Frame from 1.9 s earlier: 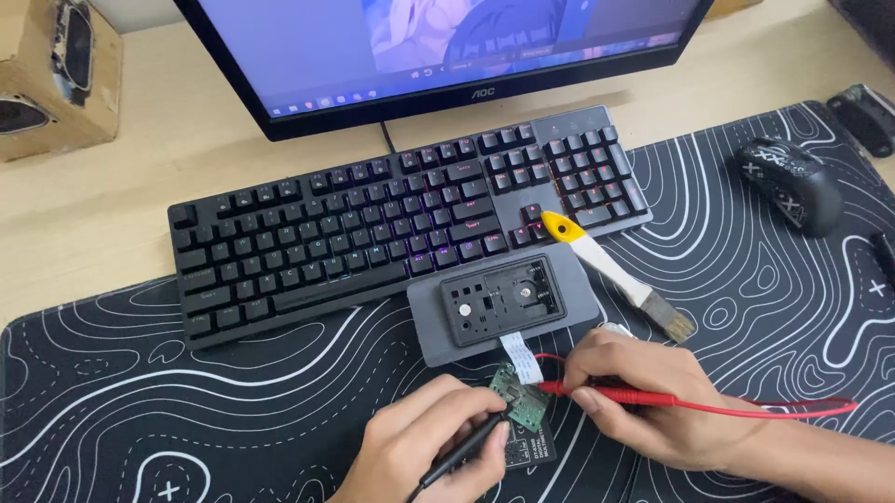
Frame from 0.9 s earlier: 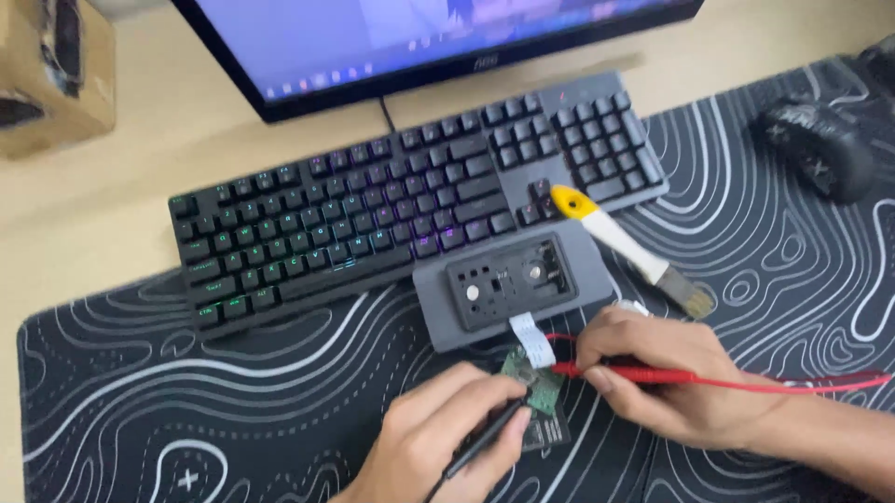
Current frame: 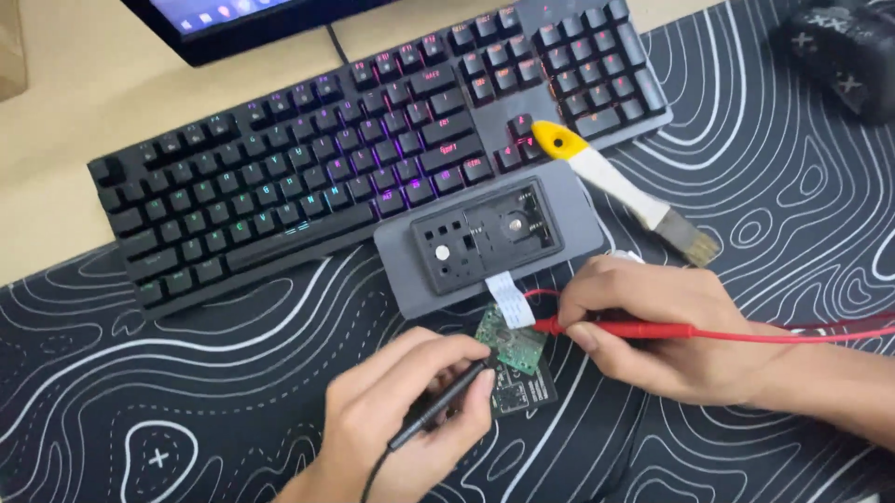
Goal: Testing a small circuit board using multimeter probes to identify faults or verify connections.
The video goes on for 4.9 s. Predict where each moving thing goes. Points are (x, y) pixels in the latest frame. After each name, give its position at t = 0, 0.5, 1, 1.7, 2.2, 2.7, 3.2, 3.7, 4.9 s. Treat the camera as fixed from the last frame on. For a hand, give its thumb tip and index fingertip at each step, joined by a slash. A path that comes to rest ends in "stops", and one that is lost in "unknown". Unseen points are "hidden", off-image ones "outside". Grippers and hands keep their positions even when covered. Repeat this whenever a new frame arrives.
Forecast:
red multimeter probe: (618, 328) (619, 325) (619, 325) (622, 327) (623, 318) (621, 319) (618, 314) stops
right hand: (579, 333)/(563, 325) (575, 324)/(564, 323) (576, 323)/(565, 328) (581, 329)/(569, 324) (584, 321)/(566, 309) (584, 320)/(568, 310) (581, 317)/(565, 308) stops

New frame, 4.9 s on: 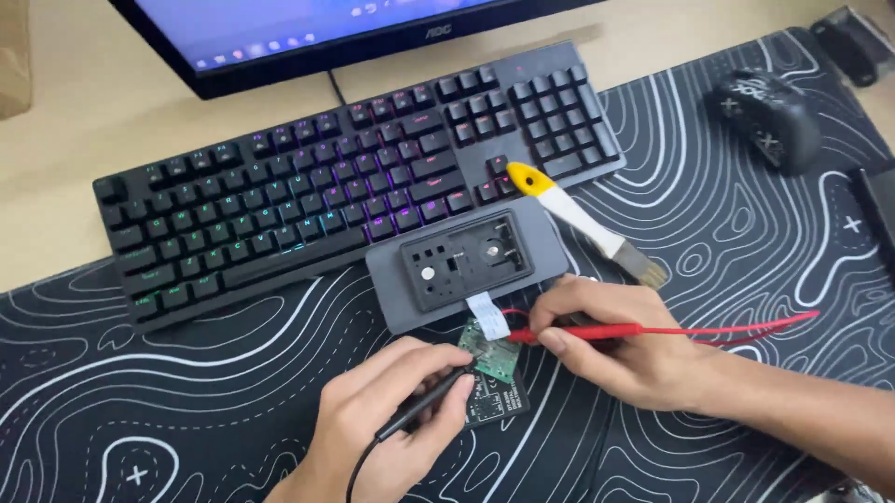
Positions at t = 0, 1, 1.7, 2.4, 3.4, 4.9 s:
red multimeter probe: (579, 333) (579, 332) (555, 368) (558, 373) (567, 370) (566, 366)
right hand: (547, 334)/(533, 329) (550, 334)/(535, 332) (539, 370)/(526, 359) (535, 370)/(530, 359) (542, 367)/(530, 356) (541, 364)/(529, 353)

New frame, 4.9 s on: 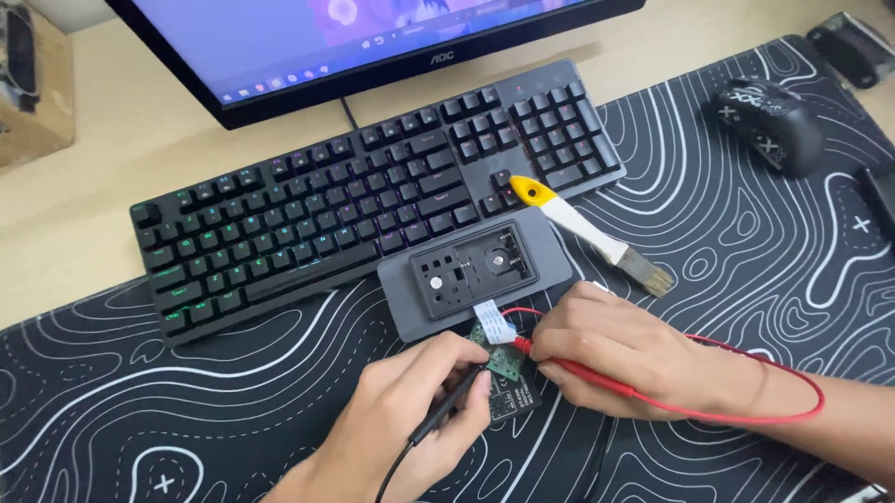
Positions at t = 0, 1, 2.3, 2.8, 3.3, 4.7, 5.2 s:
red multimeter probe: (571, 367) (573, 358) (567, 381) (569, 374) (570, 372) (799, 134) (798, 139)
right hand: (546, 366)/(534, 356) (548, 358)/(530, 350) (546, 374)/(537, 363) (545, 371)/(531, 359) (546, 371)/(530, 358) (766, 140)/(794, 138) (769, 142)/(795, 142)

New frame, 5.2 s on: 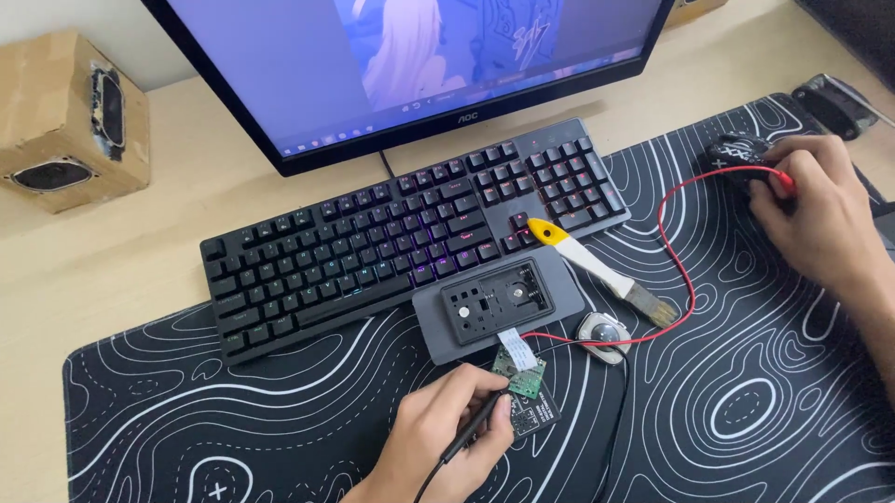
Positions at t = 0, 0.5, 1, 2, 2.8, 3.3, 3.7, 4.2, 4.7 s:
red multimeter probe: (785, 186) (774, 244) (589, 404) (584, 397) (582, 408) (611, 446) (618, 437) (667, 431) (627, 450)
black multimeter probe: (473, 426) (472, 425) (472, 425) (473, 427) (478, 449) (470, 468) (474, 455) (474, 455) (471, 466)
small green circuit board: (519, 372) (519, 372) (519, 369) (518, 369) (522, 388) (533, 431) (536, 419) (535, 414) (534, 429)
small black digital multimeter: (531, 412) (531, 412) (531, 412) (531, 412) (531, 429) (539, 463) stops
left hand: (508, 403)/(505, 394) (507, 401)/(502, 392) (507, 397)/(504, 390) (507, 400)/(505, 388) (516, 422)/(512, 417) (514, 443)/(510, 433) (517, 432)/(512, 420) (513, 423)/(509, 410) (518, 436)/(513, 423)
right hand: (760, 188)/(783, 189) (770, 213)/(753, 250) (600, 424)/(569, 404) (580, 405)/(556, 382) (531, 413)/(542, 363) (551, 436)/(532, 393) (551, 439)/(526, 384) (596, 437)/(561, 398) (547, 449)/(537, 405)

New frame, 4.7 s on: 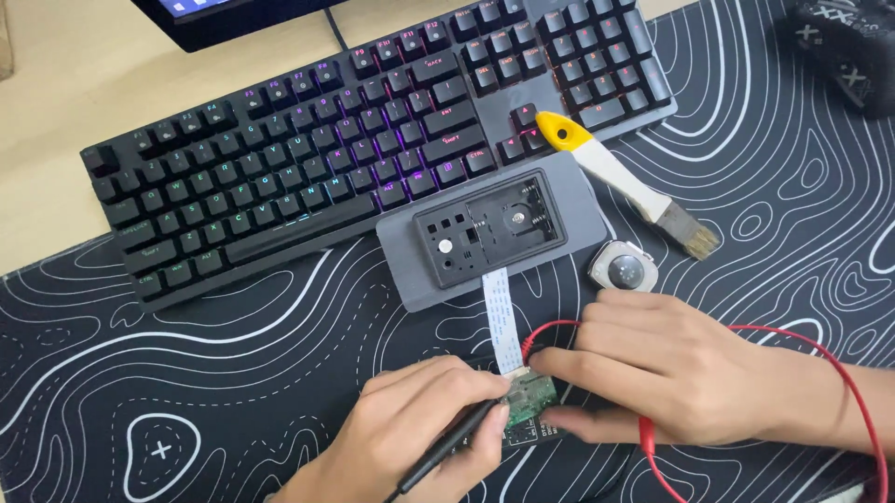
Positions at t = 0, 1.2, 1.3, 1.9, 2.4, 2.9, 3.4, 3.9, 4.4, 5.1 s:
red multimeter probe: (646, 426) (637, 414) (640, 412) (642, 417) (637, 403) (632, 403) (634, 403) (628, 397) (630, 391) (630, 401)
black multimeter probe: (447, 446) (457, 443) (457, 443) (450, 438) (453, 443) (459, 446) (464, 439) (456, 439) (447, 418) (451, 424)
left hand: (508, 407)/(502, 392) (515, 408)/(510, 394) (512, 407)/(509, 392) (505, 405)/(503, 394) (507, 408)/(508, 390) (513, 411)/(519, 393) (514, 411)/(524, 394) (510, 405)/(517, 390) (499, 397)/(512, 378) (508, 402)/(511, 380)
right hand: (543, 417)/(533, 365) (598, 459)/(573, 414) (593, 447)/(577, 412) (583, 427)/(558, 407) (596, 416)/(566, 390) (580, 405)/(553, 383) (580, 405)/(552, 383) (586, 398)/(554, 381) (577, 392)/(550, 371) (576, 403)/(551, 380)

